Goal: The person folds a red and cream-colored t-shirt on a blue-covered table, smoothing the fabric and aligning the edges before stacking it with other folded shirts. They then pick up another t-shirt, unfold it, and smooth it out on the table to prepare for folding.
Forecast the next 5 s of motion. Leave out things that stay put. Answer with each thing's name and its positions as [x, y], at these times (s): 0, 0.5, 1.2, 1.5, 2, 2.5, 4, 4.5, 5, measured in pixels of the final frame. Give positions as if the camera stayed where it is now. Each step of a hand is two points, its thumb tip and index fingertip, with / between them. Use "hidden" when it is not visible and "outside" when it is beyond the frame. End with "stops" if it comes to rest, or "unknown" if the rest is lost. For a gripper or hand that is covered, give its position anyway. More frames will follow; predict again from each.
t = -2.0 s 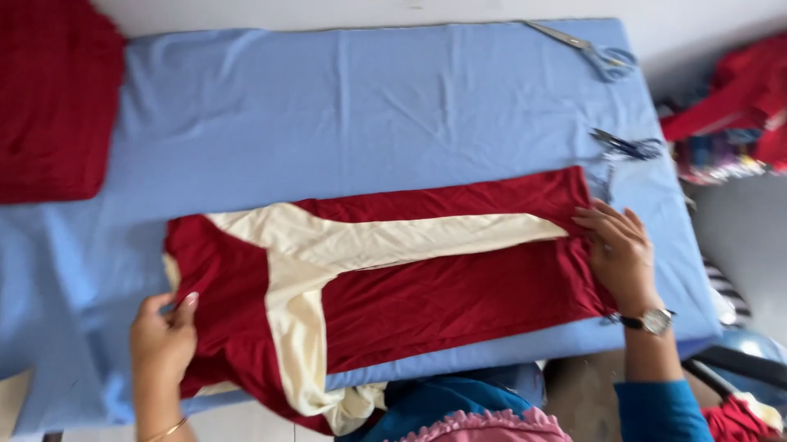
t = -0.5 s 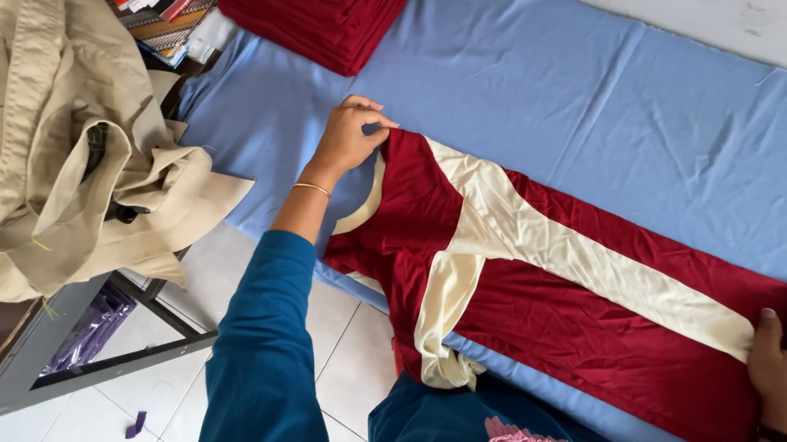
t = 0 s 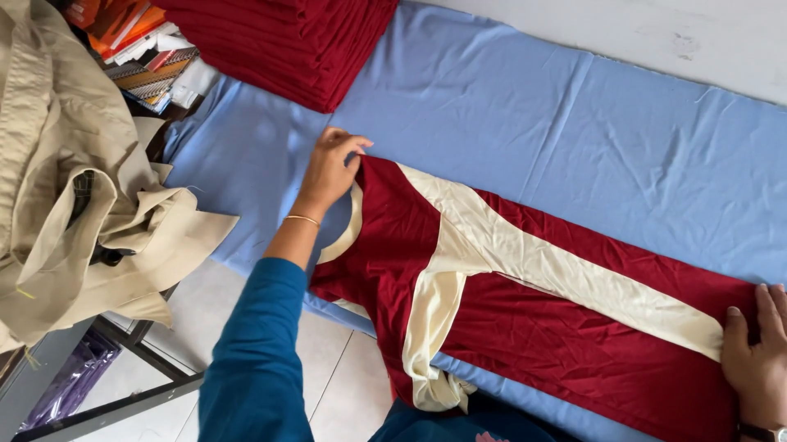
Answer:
left hand: [353, 156]/[369, 145] [362, 165]/[374, 160] [344, 159]/[344, 145] [383, 182]/[369, 165] [361, 194]/[364, 187] [366, 203]/[371, 178] [447, 190]/[426, 149] [400, 175]/[401, 162] [376, 174]/[367, 163]

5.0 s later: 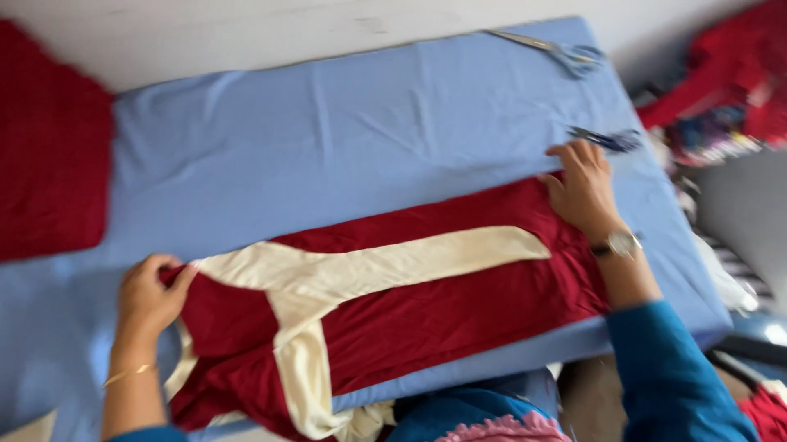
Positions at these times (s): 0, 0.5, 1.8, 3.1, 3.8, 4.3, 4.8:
red and cream t-shirt: [381, 289] [394, 286] [401, 270] [392, 271] [386, 283] [378, 284] [363, 303]
left hand: [194, 271]/[178, 266] [172, 259]/[162, 246] [201, 259]/[203, 230] [204, 265]/[208, 261] [196, 271]/[210, 265] [173, 271]/[208, 266] [168, 261]/[207, 255]
right hand: [540, 181]/[546, 160] [512, 211]/[523, 175] [338, 386]/[350, 373] [485, 250]/[487, 244] [495, 205]/[520, 218] [528, 189]/[533, 220] [687, 379]/[675, 351]

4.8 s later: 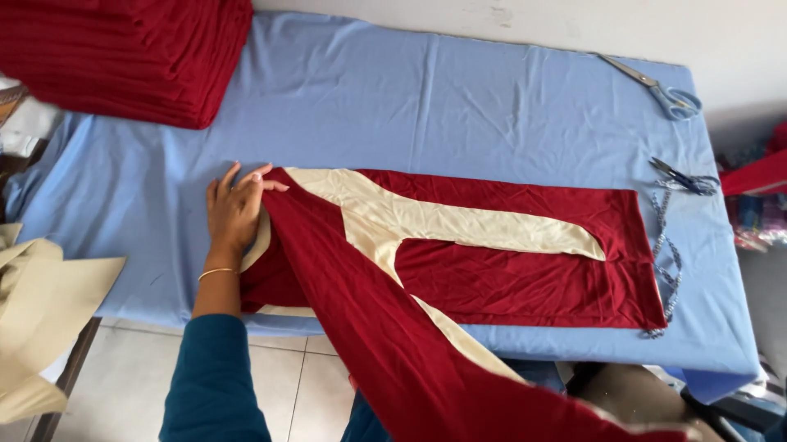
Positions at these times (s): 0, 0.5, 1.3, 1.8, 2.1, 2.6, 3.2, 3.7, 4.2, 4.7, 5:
red and cream t-shirt: [430, 268] [448, 256] [450, 252] [468, 247] [467, 249] [423, 241] [420, 235] [390, 244] [417, 239] [424, 246] [427, 243]
left hand: [257, 178]/[286, 186] [274, 167]/[274, 183] [282, 172]/[267, 187] [435, 239]/[424, 205] [436, 241]/[425, 204] [601, 219]/[589, 178] [565, 217]/[548, 183] [501, 226]/[520, 211] [553, 253]/[502, 202] [515, 263]/[509, 235] [522, 264]/[512, 237]
right hand: [737, 423]/[727, 396] [614, 242]/[612, 254] [601, 240]/[606, 216] [467, 253]/[484, 211] [594, 237]/[623, 209] [571, 235]/[630, 225] [564, 241]/[587, 246] [520, 262]/[532, 205] [546, 244]/[556, 205] [532, 230]/[545, 192] [544, 329]/[571, 284]

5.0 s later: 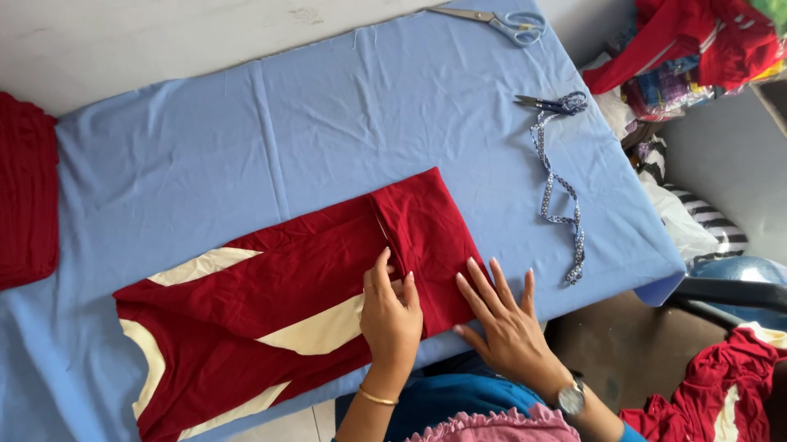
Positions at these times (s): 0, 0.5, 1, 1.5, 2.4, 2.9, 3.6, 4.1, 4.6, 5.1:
red and cream t-shirt: [301, 301] [308, 302] [289, 318] [251, 312] [250, 332] [327, 281] [358, 290] [356, 296] [346, 303] [344, 309]
left hand: [408, 275]/[388, 252] [472, 269]/[420, 246] [371, 265]/[378, 234] [169, 352]/[165, 320] [158, 301]/[156, 300] [169, 290]/[189, 291] [244, 295]/[245, 302] [268, 326]/[271, 328] outside [306, 336]/[272, 315]
right hand: [453, 328]/[458, 276] [477, 293]/[465, 279] [362, 420]/[327, 398] [264, 398]/[283, 385] [305, 282]/[320, 283] [377, 416]/[345, 393] [376, 410]/[341, 393] [383, 406]/[350, 395] stops

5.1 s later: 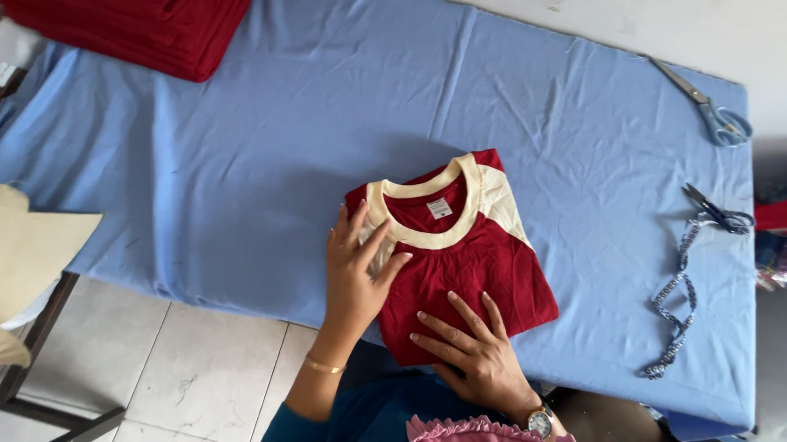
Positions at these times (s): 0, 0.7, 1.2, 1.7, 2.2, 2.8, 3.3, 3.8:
red and cream t-shirt: [450, 255] [450, 253] [449, 253] [450, 254] [473, 248] [466, 236] [458, 235] [459, 240]
left hand: [408, 257]/[392, 221] [392, 238]/[391, 238] [402, 234]/[400, 238] [355, 245]/[364, 242] [235, 309]/[215, 300] [427, 234]/[393, 192] [410, 221]/[388, 180] [416, 247]/[375, 223]
right hand: [431, 358]/[413, 332] [435, 352]/[412, 331] [435, 352]/[411, 331] [437, 352]/[413, 331] [490, 346]/[475, 329] [472, 226]/[486, 166] [464, 218]/[489, 167] [487, 241]/[524, 229]

